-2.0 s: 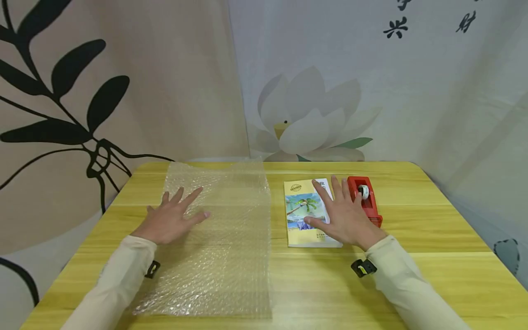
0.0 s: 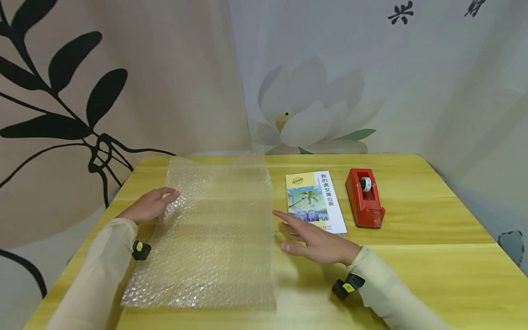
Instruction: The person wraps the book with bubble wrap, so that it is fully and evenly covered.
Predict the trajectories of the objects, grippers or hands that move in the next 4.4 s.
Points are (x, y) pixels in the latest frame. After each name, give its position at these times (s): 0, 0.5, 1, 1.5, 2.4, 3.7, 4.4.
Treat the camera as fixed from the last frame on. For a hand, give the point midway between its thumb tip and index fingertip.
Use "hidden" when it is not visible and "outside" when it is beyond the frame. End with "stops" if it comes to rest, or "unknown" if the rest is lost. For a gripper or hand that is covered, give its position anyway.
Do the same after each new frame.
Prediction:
clear bubble wrap sheet: (211, 229) (212, 229) (212, 229) (214, 230) (223, 224) (217, 226) (217, 236)
left hand: (173, 191) (174, 197) (172, 199) (169, 208) (170, 213) (162, 229) (180, 208)
right hand: (270, 228) (264, 241) (262, 244) (263, 241) (279, 220) (275, 206) (287, 198)

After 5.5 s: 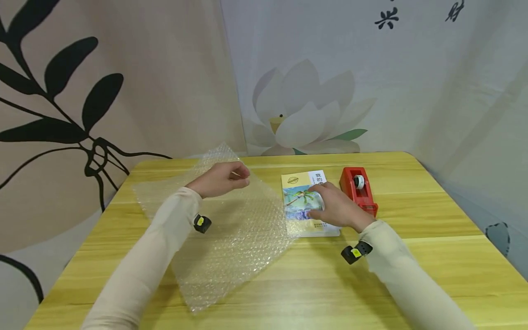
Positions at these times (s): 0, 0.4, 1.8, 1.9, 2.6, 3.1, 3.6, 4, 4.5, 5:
paperback book with palm tree cover: (309, 204) (309, 204) (309, 204) (309, 204) (310, 202) (312, 198) (310, 189) (311, 183) (302, 185) (287, 191)
left hand: (245, 180) (266, 176) (283, 186) (286, 187) (294, 185) (294, 184) (292, 173) (290, 169) (280, 172) (265, 177)
right hand: (303, 203) (306, 204) (315, 212) (316, 213) (315, 212) (317, 208) (317, 194) (319, 185) (310, 184) (294, 190)

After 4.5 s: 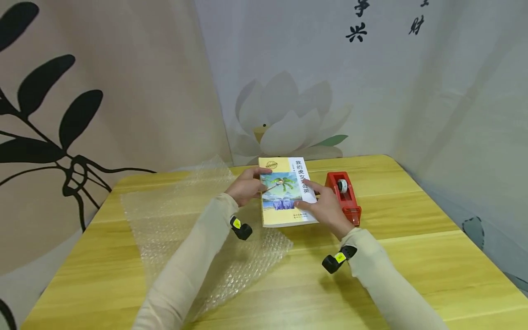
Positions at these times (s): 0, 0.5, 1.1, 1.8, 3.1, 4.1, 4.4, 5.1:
paperback book with palm tree cover: (286, 191) (272, 198) (252, 201) (234, 207) (202, 213) stops
left hand: (265, 179) (251, 186) (231, 189) (215, 195) (186, 200) (183, 205) (185, 208) (189, 218)
right hand: (294, 190) (279, 196) (263, 198) (244, 205) (214, 222) (210, 226) stops

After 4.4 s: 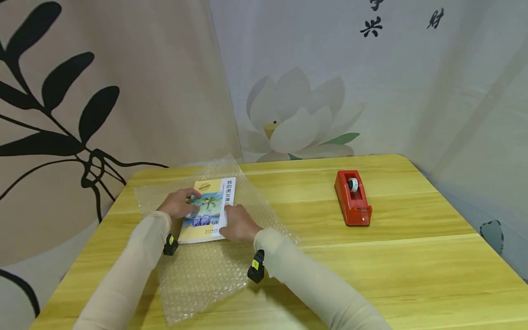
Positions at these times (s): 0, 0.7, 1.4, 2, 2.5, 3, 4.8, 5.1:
clear bubble wrap sheet: (213, 244) (213, 244) (213, 244) (213, 244) (213, 244) (214, 249) (208, 216) (207, 216)
left hand: (196, 203) (199, 212) (200, 213) (201, 213) (199, 214) (194, 226) (174, 205) (185, 213)
right hand: (218, 222) (218, 220) (217, 247) (228, 260) (219, 290) (222, 279) (219, 207) (225, 207)

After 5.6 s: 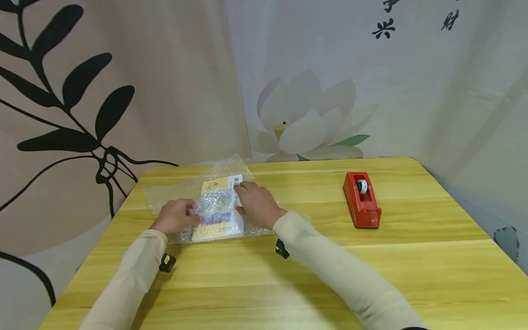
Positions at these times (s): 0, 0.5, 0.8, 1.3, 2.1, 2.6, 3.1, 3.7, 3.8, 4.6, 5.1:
left hand: (194, 218) (196, 213) (198, 211) (201, 213) (207, 179) (206, 171) (209, 167) (216, 170) (217, 172) (216, 192) (212, 193)
right hand: (231, 200) (218, 226) stops

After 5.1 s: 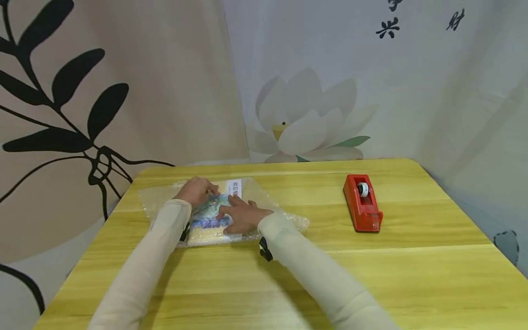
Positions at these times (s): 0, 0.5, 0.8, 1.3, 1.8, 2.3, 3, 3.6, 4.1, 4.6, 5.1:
clear bubble wrap sheet: (218, 211) (218, 211) (217, 212) (217, 212) (215, 211) (220, 210) (229, 211) stops
left hand: (209, 195) (197, 194) (169, 194) (153, 204) (162, 197) (183, 188) (221, 200) (212, 214) (212, 211) stops
right hand: (216, 227) (215, 227) (215, 228) (216, 228) (215, 228) (216, 228) (216, 226) (215, 228) (216, 229) (219, 228) (264, 216)

